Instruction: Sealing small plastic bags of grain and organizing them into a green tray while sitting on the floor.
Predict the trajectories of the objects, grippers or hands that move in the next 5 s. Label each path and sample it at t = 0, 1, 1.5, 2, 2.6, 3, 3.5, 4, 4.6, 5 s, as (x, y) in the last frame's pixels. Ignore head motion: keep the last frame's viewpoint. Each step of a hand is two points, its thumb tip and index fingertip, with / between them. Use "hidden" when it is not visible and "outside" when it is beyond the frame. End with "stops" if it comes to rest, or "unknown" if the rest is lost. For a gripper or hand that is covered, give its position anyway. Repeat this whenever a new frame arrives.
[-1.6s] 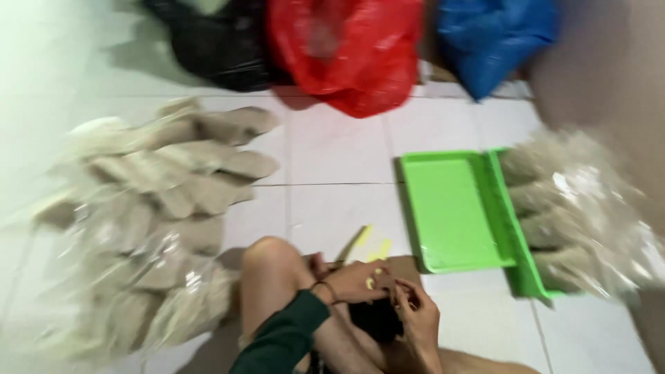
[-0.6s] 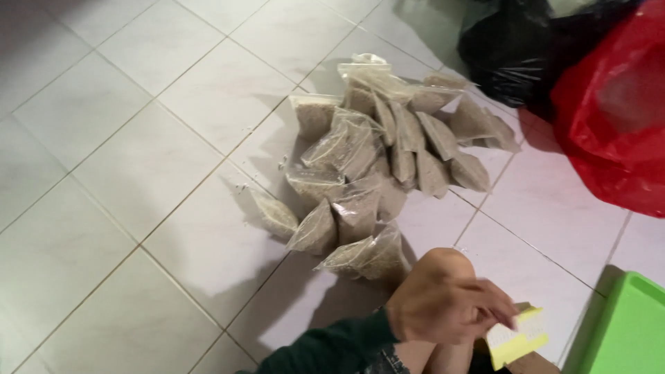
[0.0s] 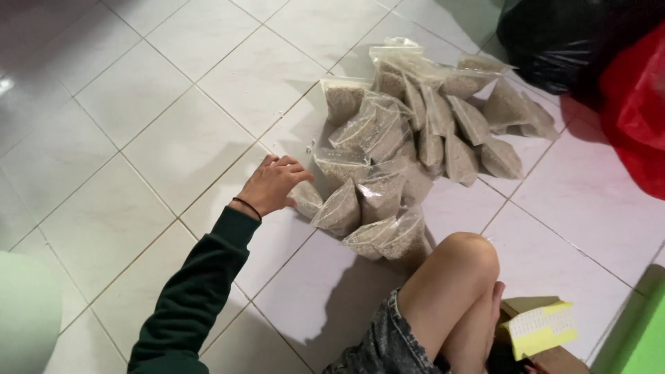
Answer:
small clear bag of grain: (303, 197) (466, 183) outside outside outside outside outside stops
left hand: (292, 202)/(309, 179) (450, 165)/(431, 160) outside/(632, 372) outside outside outside outside outside outside outside
right hand: (496, 289)/(480, 275) outside outside outside outside outside outside outside outside outside

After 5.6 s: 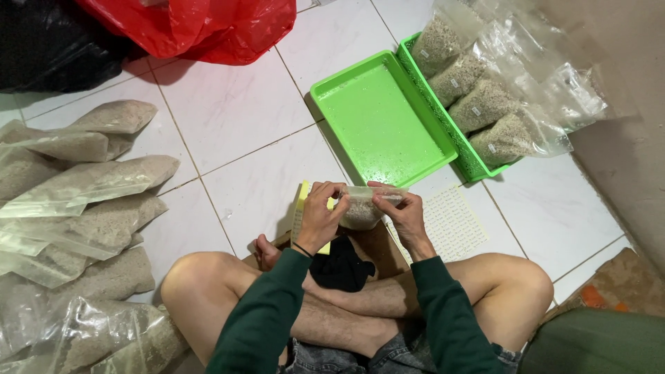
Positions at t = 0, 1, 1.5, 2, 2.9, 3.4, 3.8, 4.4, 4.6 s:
left hand: (348, 194)/(348, 196) (358, 200)/(356, 198) (359, 203)/(358, 202) stops
right hand: (370, 198)/(373, 191) (358, 202)/(363, 197) (360, 204)/(365, 198) (359, 205)/(364, 198) (372, 205)/(375, 200) (379, 201)/(381, 201) (386, 199)/(388, 200) (392, 200)/(395, 200) (390, 204)/(392, 204)

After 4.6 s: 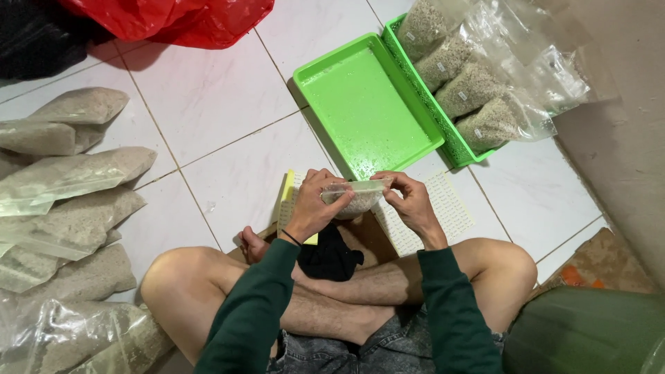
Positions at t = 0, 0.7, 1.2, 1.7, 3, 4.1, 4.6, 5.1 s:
right hand: (380, 192)/(381, 192) (383, 199)/(384, 197) (383, 197)/(382, 195) (368, 198)/(369, 196) (360, 204)/(362, 199) (352, 201)/(356, 194) (355, 194)/(360, 189) (355, 195)/(359, 190)

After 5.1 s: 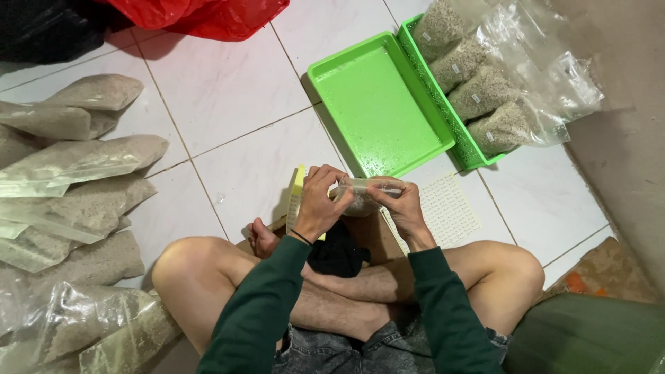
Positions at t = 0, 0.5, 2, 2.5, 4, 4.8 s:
yellow-edged label sheet: (297, 198) (297, 198) (297, 198) (297, 198) (297, 198) (310, 203)
left hand: (351, 188)/(347, 185) (352, 188)/(349, 185) (359, 184)/(356, 180) (355, 183)/(355, 178) (339, 221)/(339, 172) (317, 197)/(313, 169)
right hand: (364, 191)/(368, 186) (362, 191)/(366, 187) (370, 190)/(375, 185) (375, 184)/(378, 179) (369, 202)/(379, 176) (375, 221)/(393, 201)

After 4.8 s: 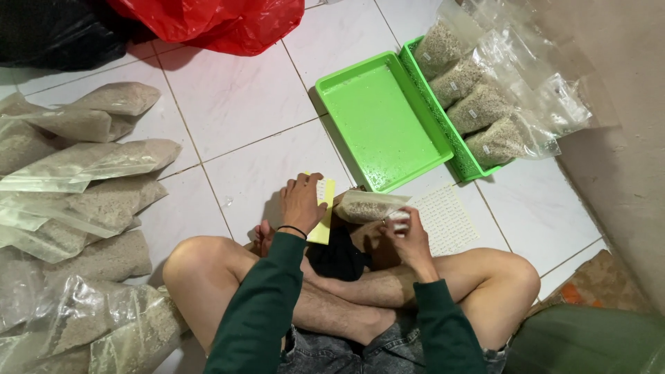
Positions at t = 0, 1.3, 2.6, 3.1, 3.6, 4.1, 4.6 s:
small clear bag of grain: (367, 207) (360, 197) (299, 167) (303, 167) (308, 171) (334, 181) (369, 165)
black cloth: (337, 257) (395, 226) (360, 247) (360, 231) (365, 223) (394, 212) (346, 194)
yellow-edged label sheet: (319, 209) (295, 235) stops
left hand: (323, 206)/(320, 179) (358, 199)/(347, 176) (292, 163)/(278, 143) (307, 160)/(286, 147) (311, 162)/(291, 148) (336, 164)/(314, 153) (326, 182)/(332, 169)
right hand: (379, 230)/(396, 211) (401, 228)/(403, 225) (372, 305)/(376, 292) (360, 230)/(361, 215) (389, 225)/(391, 213) (381, 217)/(397, 207) (335, 224)/(329, 196)

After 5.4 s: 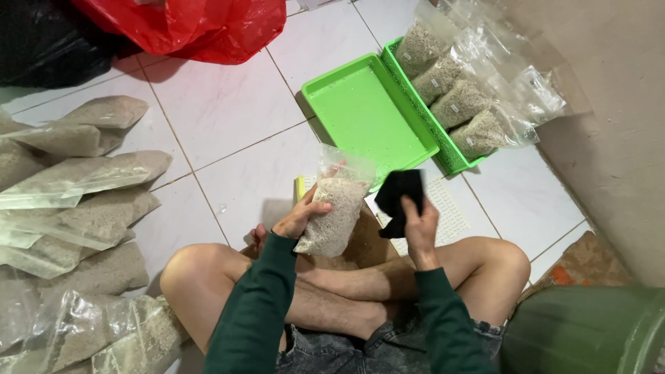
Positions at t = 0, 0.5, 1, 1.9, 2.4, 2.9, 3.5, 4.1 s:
small clear bag of grain: (336, 206) (328, 227) (326, 195) (312, 178) (332, 178) (329, 180) (344, 221) (310, 199)
black cloth: (399, 197) (344, 179) (351, 211) (324, 230) (360, 217) (364, 212) (359, 285) (351, 235)
left hand: (329, 210)/(329, 175) (340, 212)/(341, 184) (313, 183)/(312, 162) (282, 175)/(284, 162) (332, 172)/(303, 143) (330, 179)/(310, 147) (295, 198)/(347, 157) (267, 185)/(287, 158)
right hand: (403, 201)/(401, 197) (364, 190)/(346, 164) (361, 218)/(362, 192) (328, 243)/(327, 233) (353, 215)/(357, 211) (351, 215)/(381, 197) (374, 233)/(367, 219) (350, 246)/(353, 222)

